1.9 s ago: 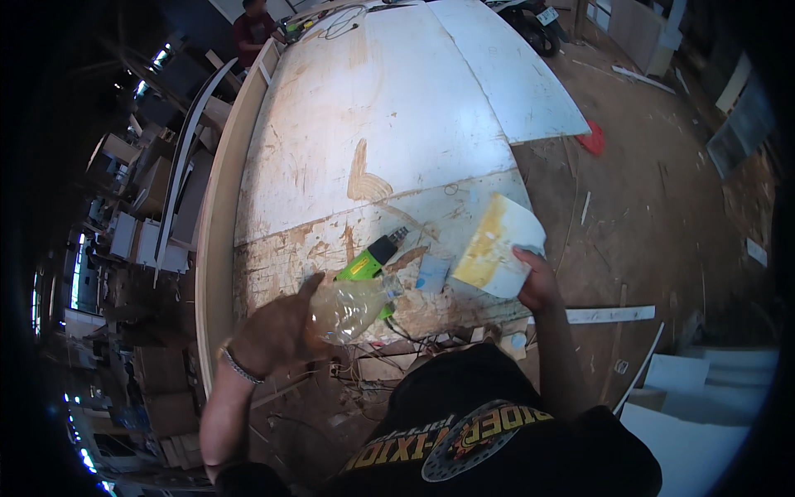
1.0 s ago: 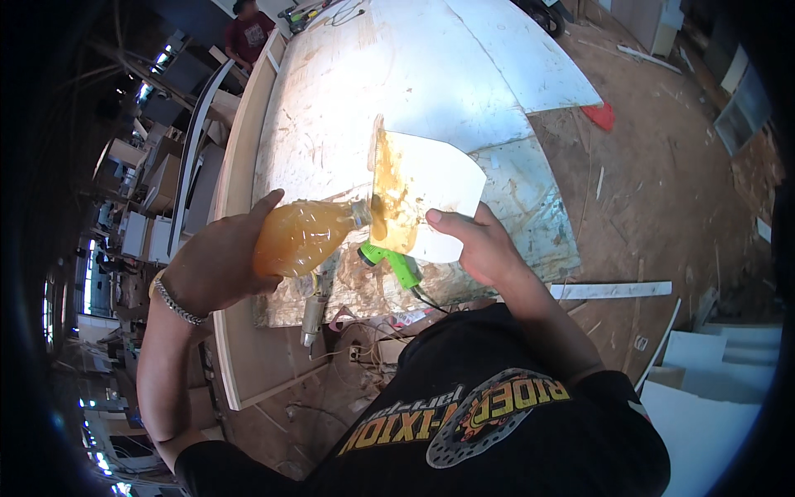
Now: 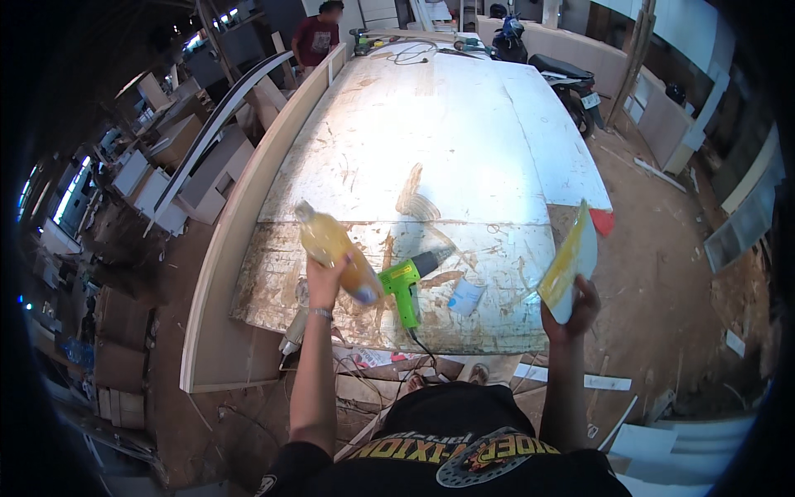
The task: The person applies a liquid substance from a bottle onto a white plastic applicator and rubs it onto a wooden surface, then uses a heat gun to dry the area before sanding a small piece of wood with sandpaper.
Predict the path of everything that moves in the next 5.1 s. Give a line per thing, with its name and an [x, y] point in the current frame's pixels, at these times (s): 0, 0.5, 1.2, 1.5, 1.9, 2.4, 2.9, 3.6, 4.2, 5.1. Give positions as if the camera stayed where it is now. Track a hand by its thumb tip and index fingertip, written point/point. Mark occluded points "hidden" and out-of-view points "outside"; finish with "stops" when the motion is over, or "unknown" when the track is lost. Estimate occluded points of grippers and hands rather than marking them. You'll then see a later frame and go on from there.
plastic bottle of yellow glue: [338, 252] [346, 219] stops
white plastic glue spreader: [570, 263] [601, 347] [575, 273] [576, 267] [575, 238] [548, 233] [535, 239] [545, 271] [538, 283] [544, 262]
small laminate piece with blue film: [466, 297] [466, 297] [465, 297] [461, 295] [458, 264] [502, 252] [483, 251] [501, 246] [486, 276] [500, 251]
left hand: [351, 257]/[330, 240] [363, 222]/[342, 212] [469, 321]/[457, 302] [469, 310]/[449, 302] [469, 283]/[453, 282] [506, 269]/[491, 247] [475, 239]/[488, 218] [493, 244]/[486, 245] [492, 242]/[493, 256] [497, 220]/[484, 237]
right hand: [583, 278]/[569, 251] [607, 364]/[608, 338] [589, 285]/[577, 268] [590, 272]/[574, 261] [589, 246]/[572, 235] [561, 246]/[534, 227] [551, 252]/[534, 237] [568, 281]/[548, 269] [557, 294]/[543, 281] [558, 271]/[550, 259]

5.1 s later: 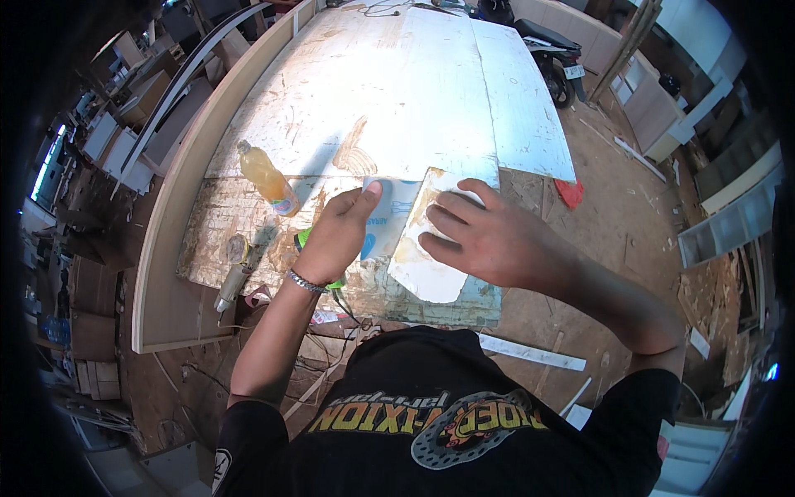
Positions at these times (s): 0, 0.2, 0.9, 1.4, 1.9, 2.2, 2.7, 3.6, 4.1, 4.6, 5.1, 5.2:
white plastic glue spreader: [437, 236] [431, 228] [457, 241] [445, 181] [412, 184] [406, 176] [416, 183] [394, 184] [500, 126] [445, 237] [445, 220] [439, 224]
small laminate piece with blue film: [389, 217] [388, 205] [348, 178] [385, 209] [391, 233] [392, 235] [382, 209] [383, 193] [383, 183] [398, 200] [394, 217] [391, 216]
left hand: [379, 181]/[380, 199] [372, 171]/[378, 188] [317, 150]/[344, 156] [365, 179]/[395, 182] [372, 197]/[396, 197] [353, 190]/[408, 189] [357, 181]/[396, 174] [314, 151]/[392, 152] [342, 140]/[394, 150] [386, 140]/[429, 181] [396, 161]/[426, 186] [397, 161]/[426, 185]
right hand: [455, 248]/[446, 233] [458, 242]/[440, 227] [498, 245]/[465, 225] [452, 194]/[443, 176] [427, 192]/[427, 190] [422, 190]/[424, 189] [432, 197]/[431, 187] [419, 198]/[424, 199] [533, 151]/[507, 116] [466, 248]/[445, 236] [467, 228]/[443, 217] [462, 232]/[436, 222]

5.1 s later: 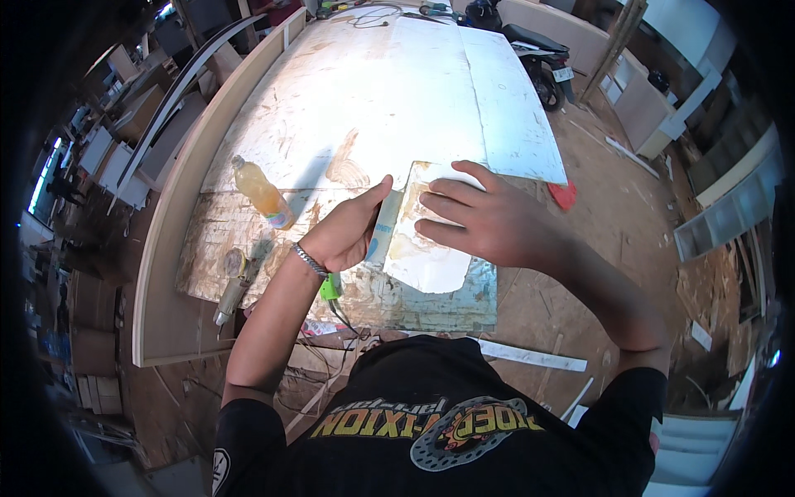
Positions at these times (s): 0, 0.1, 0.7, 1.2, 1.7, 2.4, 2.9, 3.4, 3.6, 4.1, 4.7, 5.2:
white plastic glue spreader: [434, 227] [428, 231] [422, 224] [430, 206] [446, 185] [471, 174] [512, 198] [587, 270] [552, 255] [475, 228] [244, 143] [229, 155]
small laminate piece with blue film: [385, 226] [383, 225] [383, 234] [390, 213] [394, 203] [337, 229] [378, 280] [415, 279] [399, 288] [383, 291] [379, 285] [379, 285]
left hand: [386, 172]/[415, 195] [387, 172]/[416, 193] [400, 185]/[388, 198] [396, 173]/[376, 193] [375, 157]/[370, 184] [318, 181]/[316, 205] [353, 254]/[366, 271] [393, 261]/[409, 265] [371, 276]/[391, 275] [356, 294]/[371, 290] [275, 212]/[248, 206] [267, 181]/[245, 168]
right hand: [456, 235]/[432, 225] [451, 238]/[425, 230] [437, 229]/[438, 223] [446, 213]/[440, 206] [459, 196]/[455, 187] [473, 194]/[471, 171] [528, 212]/[513, 192] [600, 282]/[586, 264] [570, 263]/[555, 246] [488, 248]/[482, 225] [265, 139]/[257, 134] [250, 156]/[239, 151]

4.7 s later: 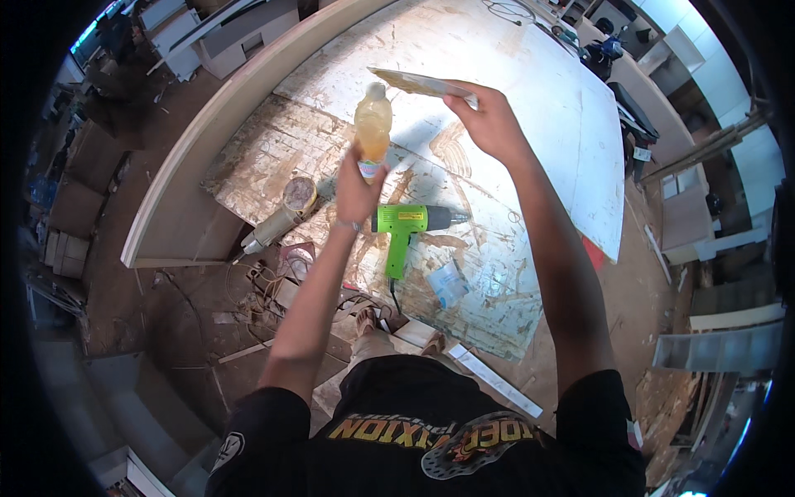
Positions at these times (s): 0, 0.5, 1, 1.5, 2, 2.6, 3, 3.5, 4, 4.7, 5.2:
plastic bottle of yellow glue: [373, 128] [375, 124] [383, 118] [388, 118] [383, 119] [378, 122] [379, 121] [378, 124] [380, 122] [384, 135] [382, 138]
white plastic glue spreader: [420, 83] [374, 80] [404, 89] [435, 102] [425, 66] [409, 96] [430, 75] [376, 93] [444, 99] [404, 106] [393, 83]
left hand: [386, 168]/[355, 144] [391, 128]/[363, 99] [388, 120]/[373, 117] [390, 121]/[374, 116] [383, 121]/[373, 121] [378, 123]/[370, 122] [379, 123]/[369, 121] [380, 123]/[369, 123] [380, 122]/[370, 121] [393, 126]/[382, 120] [379, 122]/[371, 119]
right hand: [453, 97]/[441, 84] [405, 97]/[391, 83] [432, 111]/[415, 87] [466, 116]/[446, 99] [437, 82]/[438, 79] [443, 111]/[420, 92] [442, 97]/[439, 84] [405, 107]/[389, 84] [464, 128]/[448, 97] [437, 129]/[412, 100] [418, 110]/[388, 75]

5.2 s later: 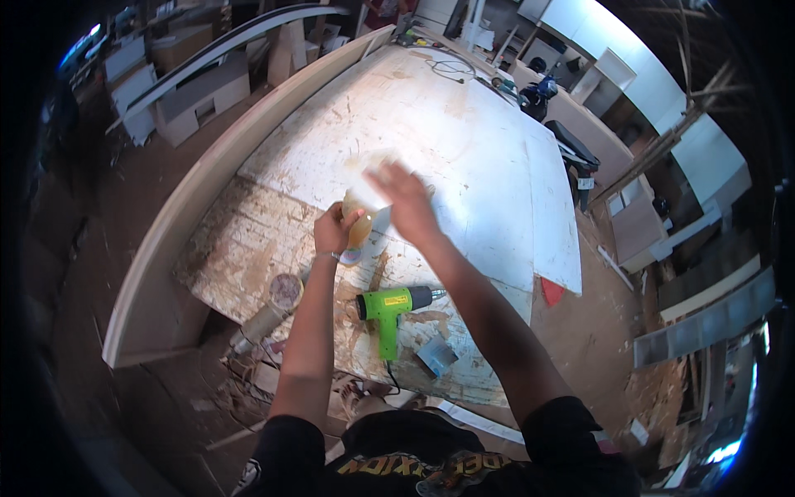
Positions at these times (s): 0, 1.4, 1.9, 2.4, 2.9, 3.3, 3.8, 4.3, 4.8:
white plastic glue spreader: [373, 178] [361, 189] stops
small laminate piece with blue film: [436, 355] [436, 355] [432, 356] [450, 335] stops
green heat gun: [388, 304] [388, 304] [388, 304] [377, 304] [371, 306] [362, 313] [392, 310] [480, 317] [523, 323]
left hand: [353, 212]/[342, 207] [368, 325]/[358, 315] [415, 366]/[409, 360] [386, 339]/[363, 328] [383, 325]/[357, 320] [375, 330]/[363, 332] [411, 330]/[401, 327] [486, 348]/[478, 337] [508, 375]/[510, 353]
right hand: [396, 202]/[369, 170] [475, 377]/[480, 369] [441, 353]/[437, 355] [462, 342]/[455, 346] [480, 352]/[474, 354] [470, 355]/[462, 353] [435, 371]/[429, 361] [479, 360]/[469, 332] [499, 354]/[493, 341]

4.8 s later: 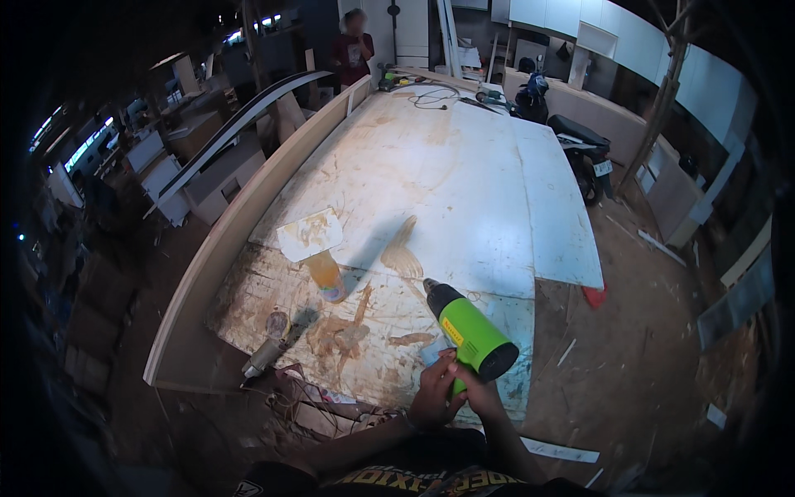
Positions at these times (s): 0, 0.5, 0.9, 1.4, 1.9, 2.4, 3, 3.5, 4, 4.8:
green heat gun: [470, 333] [504, 355] [486, 363] [474, 382] [467, 380] [465, 387] [468, 379] [474, 384] [474, 402] [494, 365]
left hand: [464, 391]/[459, 366] [391, 376]/[389, 369] [384, 364]/[380, 365] [383, 366]/[382, 364] [379, 365]/[379, 361] [349, 358]/[345, 348] [349, 358]/[341, 347] [348, 357]/[342, 348] [349, 359]/[342, 348] [397, 408]/[375, 393]
right hand: [453, 368]/[451, 355] [484, 375]/[490, 371] [472, 388]/[476, 390] [465, 408]/[470, 408] [458, 406]/[466, 405] [457, 414]/[458, 414] [459, 403]/[458, 407] [457, 408]/[464, 411] [461, 427]/[465, 431] [493, 401]/[493, 399]

